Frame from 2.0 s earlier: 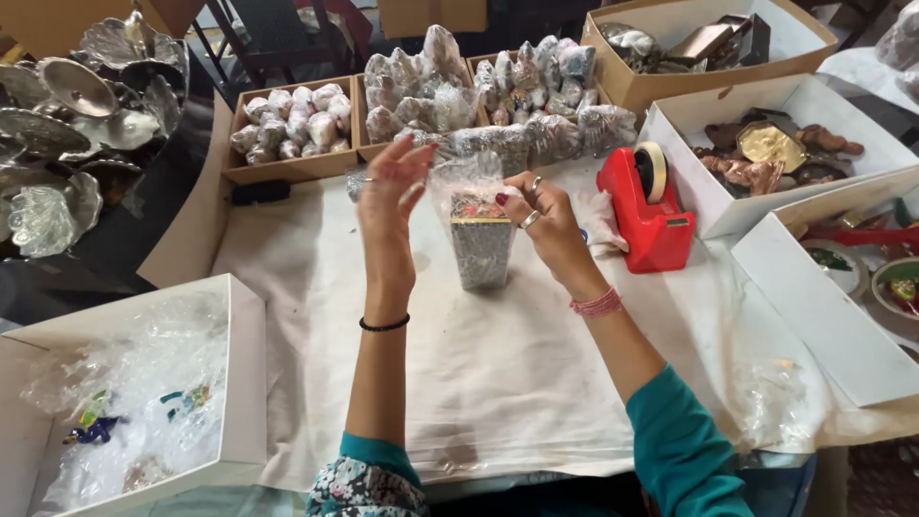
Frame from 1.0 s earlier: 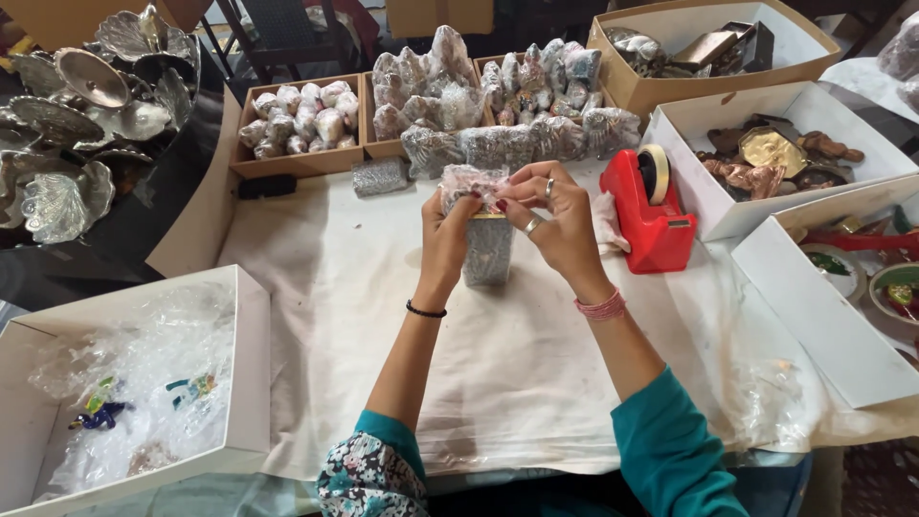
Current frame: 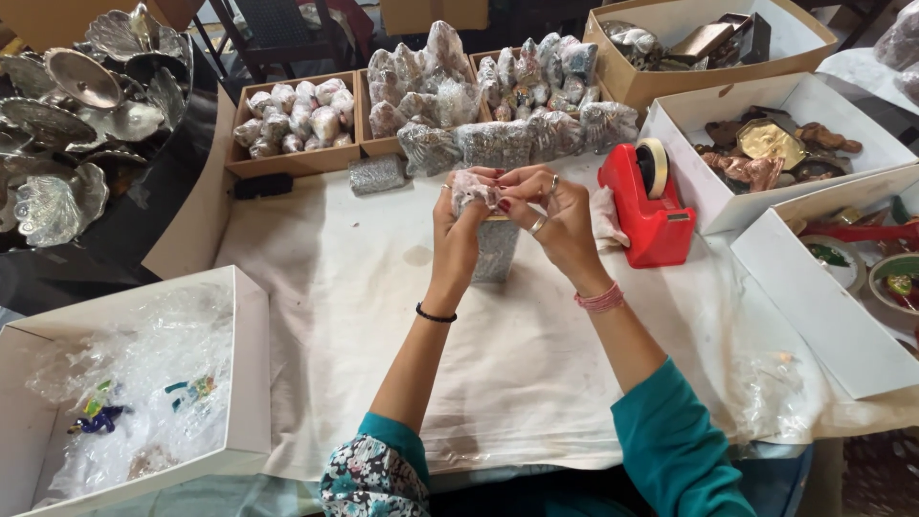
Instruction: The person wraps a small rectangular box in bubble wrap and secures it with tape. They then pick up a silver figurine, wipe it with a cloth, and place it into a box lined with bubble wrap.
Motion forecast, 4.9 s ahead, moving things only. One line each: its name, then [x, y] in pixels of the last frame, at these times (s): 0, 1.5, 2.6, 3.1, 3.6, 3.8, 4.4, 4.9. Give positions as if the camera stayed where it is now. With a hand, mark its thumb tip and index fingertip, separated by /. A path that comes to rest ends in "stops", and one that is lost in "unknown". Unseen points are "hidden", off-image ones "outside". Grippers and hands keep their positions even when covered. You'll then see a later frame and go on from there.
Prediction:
left hand: [482, 201]/[492, 184] [487, 201]/[493, 170] [485, 207]/[507, 198] [501, 237]/[502, 172] [503, 230]/[502, 179] [499, 227]/[501, 177] [494, 222]/[491, 188] [482, 209]/[484, 183]
right hand: [508, 202]/[510, 201] [503, 199]/[502, 187] [509, 209]/[518, 166] [518, 202]/[505, 192] [530, 213]/[506, 195] [495, 222]/[503, 195] [501, 217]/[488, 200] [622, 147]/[617, 151]

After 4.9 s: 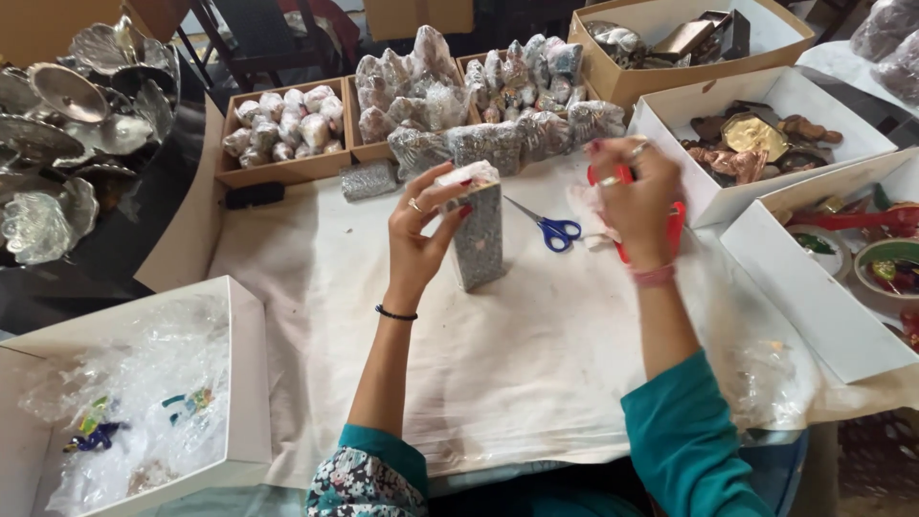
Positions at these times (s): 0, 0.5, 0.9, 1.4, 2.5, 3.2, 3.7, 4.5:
long bubble-wrapped rectangular box: [477, 233] [481, 232] [480, 234] [478, 233] [488, 236] [495, 230] [505, 227] [506, 232]
strip of clear tape: hidden [649, 171] [671, 192] [666, 217] [604, 225] [513, 188] [528, 197] [530, 202]
left hand: [465, 212]/[466, 187] [464, 210]/[466, 188] [465, 214]/[468, 192] [462, 215]/[466, 193] [480, 222]/[482, 201] [504, 228]/[507, 211] [528, 236]/[531, 219] [520, 235]/[518, 222]
right hand: [599, 147]/[594, 151] [655, 169]/[655, 171] [691, 182]/[677, 204] [682, 208]/[676, 215] [619, 230]/[611, 231] [520, 182]/[514, 178] [539, 194]/[532, 181] [540, 213]/[545, 196]

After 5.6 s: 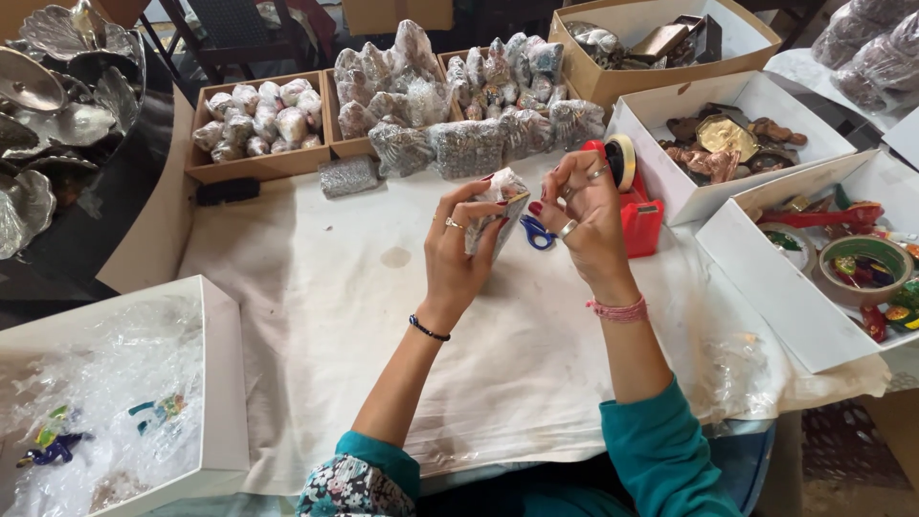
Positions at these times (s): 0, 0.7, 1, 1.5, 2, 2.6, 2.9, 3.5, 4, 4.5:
long bubble-wrapped rectangular box: [495, 218] [499, 220] [515, 221] [513, 222] [525, 225] [505, 225] [504, 226] [485, 223] [465, 237] [473, 235]
left hand: [495, 221]/[493, 208] [500, 225]/[499, 212] [526, 236]/[524, 223] [518, 235]/[519, 224] [534, 245]/[535, 234] [519, 233]/[515, 222] [516, 234]/[514, 221] [498, 227]/[477, 197] [472, 229]/[473, 182] [474, 237]/[471, 173]
right hand: [534, 210]/[560, 173] [546, 195]/[557, 193] [566, 185]/[581, 185] [543, 195]/[561, 208] [555, 195]/[573, 202] [528, 208]/[539, 212] [529, 211]/[542, 205] [500, 225]/[503, 221] [487, 248]/[472, 223] [463, 270]/[486, 239]

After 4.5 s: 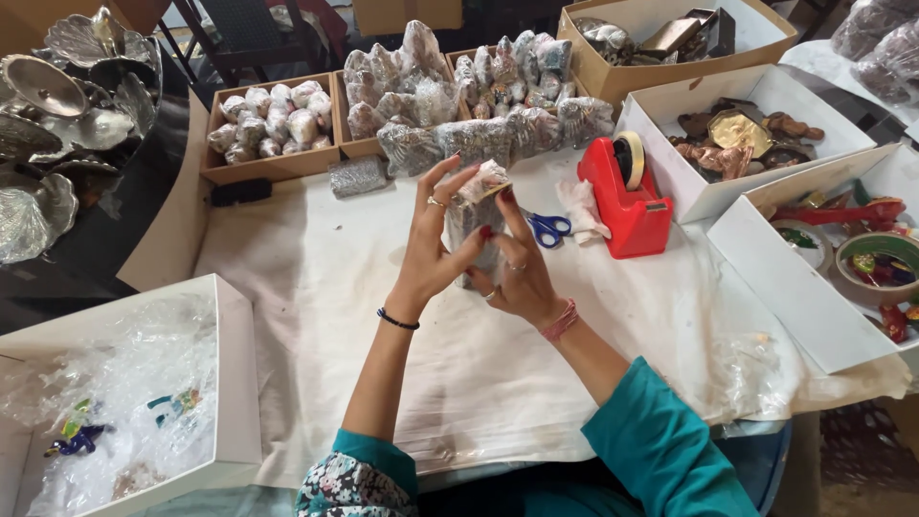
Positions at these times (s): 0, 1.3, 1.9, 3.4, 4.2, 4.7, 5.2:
long bubble-wrapped rectangular box: [478, 230] [445, 246] [441, 243] [315, 218] [302, 209] stops
small bubble-wrapped box: [358, 177] [358, 177] [358, 177] [358, 177] [369, 149] [346, 141] [363, 135]
left hand: [478, 232]/[475, 168] [399, 175]/[397, 170] [375, 202]/[384, 226] [327, 233]/[324, 198] [395, 185]/[324, 166] [361, 197]/[308, 166] [359, 197]/[331, 174]
right hand: [469, 265]/[491, 234] [492, 265]/[468, 234] [518, 207]/[462, 230] [461, 284]/[460, 266] stops

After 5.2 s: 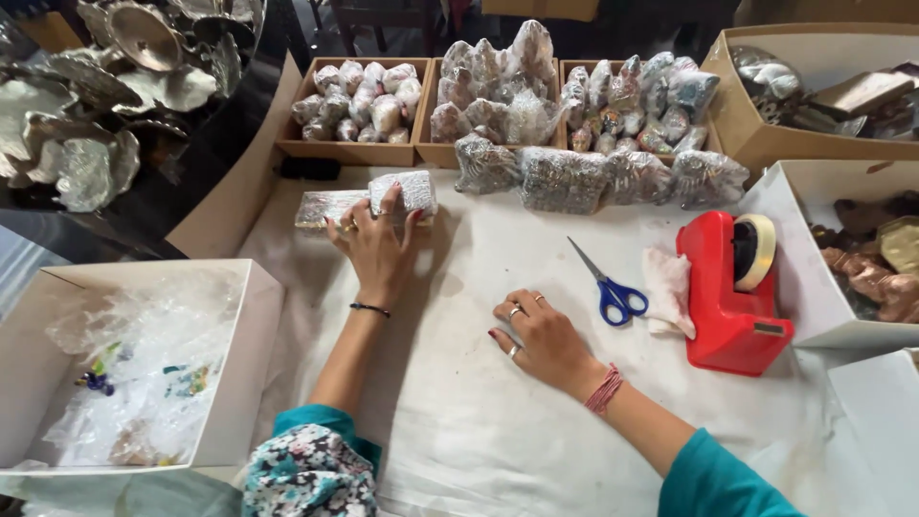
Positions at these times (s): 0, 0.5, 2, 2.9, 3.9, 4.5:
long bubble-wrapped rectangular box: [352, 210] [352, 210] [387, 185] stops
small bubble-wrapped box: [402, 194] [438, 171] stops
small black phone: [309, 168] [309, 168] [313, 193] [268, 218] [284, 211] [284, 211]
left hand: [416, 214]/[393, 186] [388, 233]/[282, 224] [380, 201]/[326, 184] [325, 209]/[276, 205] [485, 223]/[446, 190] [566, 288]/[546, 290]
right hand: [497, 336]/[500, 317] [499, 337]/[502, 318] [500, 340]/[502, 321] [497, 340]/[500, 319] [510, 339]/[517, 319] [652, 273]/[660, 267]

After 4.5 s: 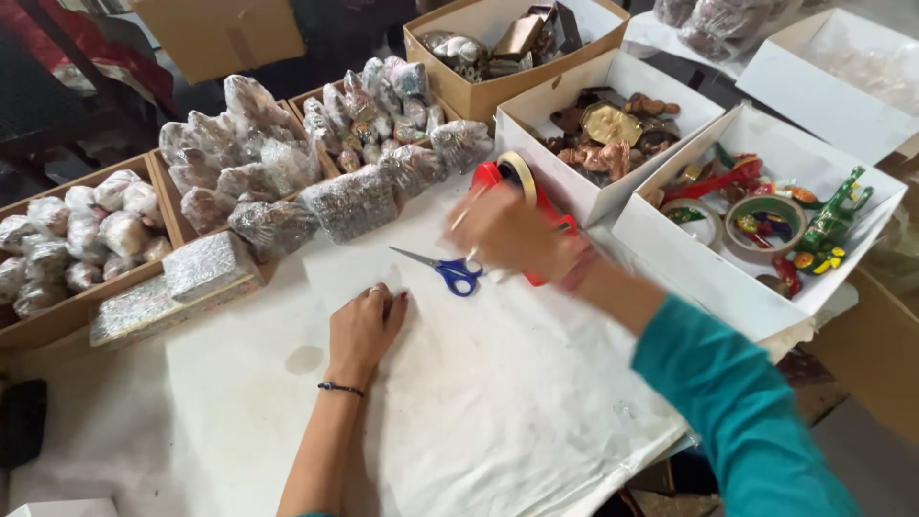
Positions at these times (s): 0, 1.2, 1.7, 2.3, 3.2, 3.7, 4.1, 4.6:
copper figurine: [597, 158] [659, 121] [581, 143] [578, 159] stops
gold figurine: [610, 126] [610, 126] [610, 126] [606, 111] [623, 79] [632, 73] [605, 110] [575, 125]
right hand: [456, 243]/[459, 235] [684, 103]/[650, 113] [581, 149]/[595, 149] [598, 124]/[620, 76] [645, 56]/[638, 73] [680, 49]/[645, 62] [630, 81]/[618, 99] [594, 68]/[619, 57]

